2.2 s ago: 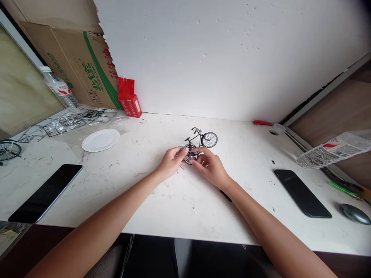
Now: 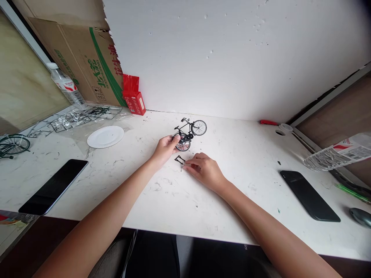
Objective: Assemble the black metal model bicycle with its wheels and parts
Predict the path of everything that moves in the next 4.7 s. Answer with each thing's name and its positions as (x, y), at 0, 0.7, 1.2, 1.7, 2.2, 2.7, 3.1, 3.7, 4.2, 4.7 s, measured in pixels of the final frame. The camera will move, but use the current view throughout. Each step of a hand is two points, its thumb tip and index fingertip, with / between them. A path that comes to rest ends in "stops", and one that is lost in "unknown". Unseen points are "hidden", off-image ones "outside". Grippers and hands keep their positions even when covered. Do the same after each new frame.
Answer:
black model bicycle frame with front wheel: (188, 131) (190, 134) (193, 136) (195, 139) (198, 143) (199, 143) (200, 146) stops
black spoked model wheel: (183, 142) (184, 145) (187, 148) (188, 150) (190, 153) (190, 154) (190, 155) (191, 158) stops
tiny metal axle pin: hidden hidden (185, 168) (186, 160) (193, 159) (194, 158) stops
left hand: (182, 135)/(183, 140) (184, 138)/(185, 142) (187, 139)/(187, 144) (189, 142)/(189, 147) (192, 146)/(192, 149) (192, 148)/(192, 151) (194, 150)/(192, 155) (194, 150)/(195, 150) (195, 151)/(196, 149) (196, 153)/(196, 149)
right hand: (185, 167)/(185, 166) (192, 169)/(191, 168) (190, 168)/(188, 171) (192, 164)/(186, 163) (194, 163)/(192, 161) (196, 159)/(195, 158) (196, 159)/(195, 159) stops

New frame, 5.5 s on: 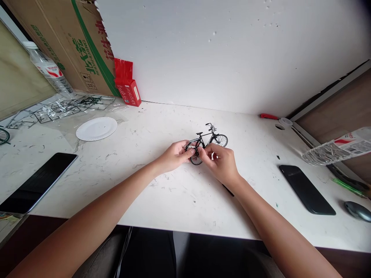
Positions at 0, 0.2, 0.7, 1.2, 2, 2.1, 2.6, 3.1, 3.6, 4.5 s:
black model bicycle frame with front wheel: (206, 141) (206, 142) (203, 140) (202, 139) (200, 138) (199, 136) (199, 133) (198, 131) stops
black spoked model wheel: (196, 155) (196, 156) (195, 155) (196, 155) (194, 154) (193, 153) (194, 152) (193, 150) (193, 147) (192, 146)
left hand: (199, 149)/(200, 147) (199, 151)/(200, 147) (199, 149)/(198, 146) (198, 150)/(198, 146) (198, 149)/(197, 145) (197, 149)/(195, 145) (197, 150)/(195, 143) (196, 148)/(192, 140) stops
right hand: (200, 149)/(206, 159) (200, 148)/(208, 161) (197, 150)/(201, 154) (201, 147)/(208, 163) (199, 149)/(202, 154) (199, 151)/(201, 152) (200, 147)/(206, 160) (199, 148)/(200, 152) (203, 144)/(200, 157) (200, 146)/(198, 152)

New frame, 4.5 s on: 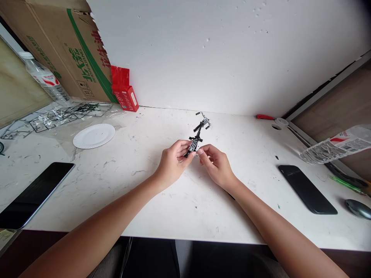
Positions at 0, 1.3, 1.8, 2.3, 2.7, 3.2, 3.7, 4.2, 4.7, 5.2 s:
black model bicycle frame with front wheel: (198, 133) (196, 133) (197, 133) (197, 134) (198, 134) (196, 135) (197, 139) (199, 140) stops
left hand: (196, 153)/(193, 144) (195, 154)/(191, 146) (196, 154)/(192, 147) (197, 154)/(192, 147) (197, 155)/(192, 148) (196, 155)/(192, 146) (195, 156)/(193, 148) (194, 162)/(194, 146) (191, 161)/(193, 149) (191, 161)/(191, 160)

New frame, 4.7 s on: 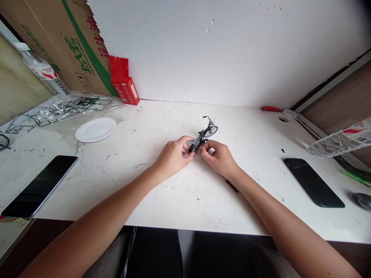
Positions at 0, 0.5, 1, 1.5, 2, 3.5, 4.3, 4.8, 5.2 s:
black spoked model wheel: (195, 148) (194, 147) (194, 148) (192, 148) (192, 148) (190, 148) (188, 152) (189, 162) (189, 162)
left hand: (194, 154)/(196, 142) (193, 154)/(194, 154) (192, 155)/(192, 154) (191, 155)/(192, 150) (193, 154)/(192, 151) (194, 152)/(188, 156) (191, 155)/(185, 156) (200, 161)/(192, 150) (193, 140)/(189, 146)
right hand: (201, 149)/(204, 154) (201, 149)/(203, 155) (201, 149)/(203, 155) (200, 151)/(203, 155) (198, 148)/(201, 154) (198, 145)/(198, 154) (202, 142)/(201, 151) (203, 140)/(203, 150) (200, 144)/(200, 151)

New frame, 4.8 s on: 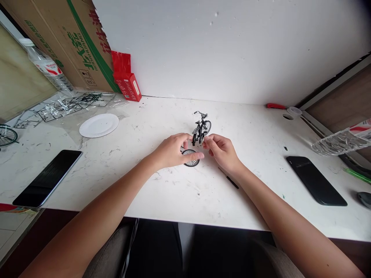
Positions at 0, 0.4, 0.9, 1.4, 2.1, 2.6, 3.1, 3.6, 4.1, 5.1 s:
black model bicycle frame with front wheel: (201, 128) (199, 133) (196, 132) (198, 130) (198, 130) (198, 130) (198, 130) (198, 130) (198, 130) (194, 132)
black spoked model wheel: (190, 158) (190, 158) (190, 158) (190, 158) (191, 150) (198, 143) (199, 142) (198, 146) (174, 124) (183, 142)
left hand: (201, 157)/(193, 146) (194, 136)/(191, 142) (188, 133)/(184, 140) (194, 145)/(192, 141) (190, 153)/(190, 157) (201, 144)/(201, 146) (202, 148)/(206, 144) (204, 152)/(202, 150) (182, 122)/(178, 123) (191, 140)/(184, 134)
right hand: (205, 136)/(204, 147) (202, 140)/(201, 147) (200, 152)/(195, 154) (203, 150)/(201, 151) (204, 140)/(204, 145) (203, 143)/(200, 143) (203, 143)/(202, 143) (201, 148)/(207, 139) (208, 136)/(206, 139) (195, 138)/(192, 136)

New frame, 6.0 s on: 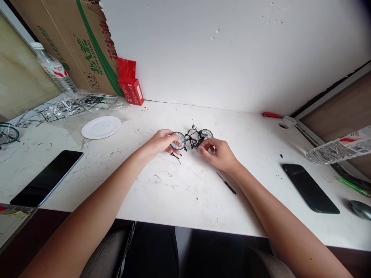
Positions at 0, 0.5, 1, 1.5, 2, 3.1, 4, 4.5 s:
black spoked model wheel: (177, 141) (179, 143) (180, 147) (178, 158) (187, 153) (191, 152) (189, 153) (189, 150)
left hand: (182, 137)/(180, 140) (185, 141)/(181, 141) (188, 143)/(182, 145) (189, 157)/(185, 161) (195, 152)/(191, 154) (195, 150)/(192, 152) (192, 149)/(186, 154) (191, 147)/(187, 150)
right hand: (200, 149)/(201, 150) (199, 149)/(200, 152) (205, 148)/(202, 149) (200, 149)/(197, 149) (196, 152)/(197, 154) (198, 151)/(192, 152) stops

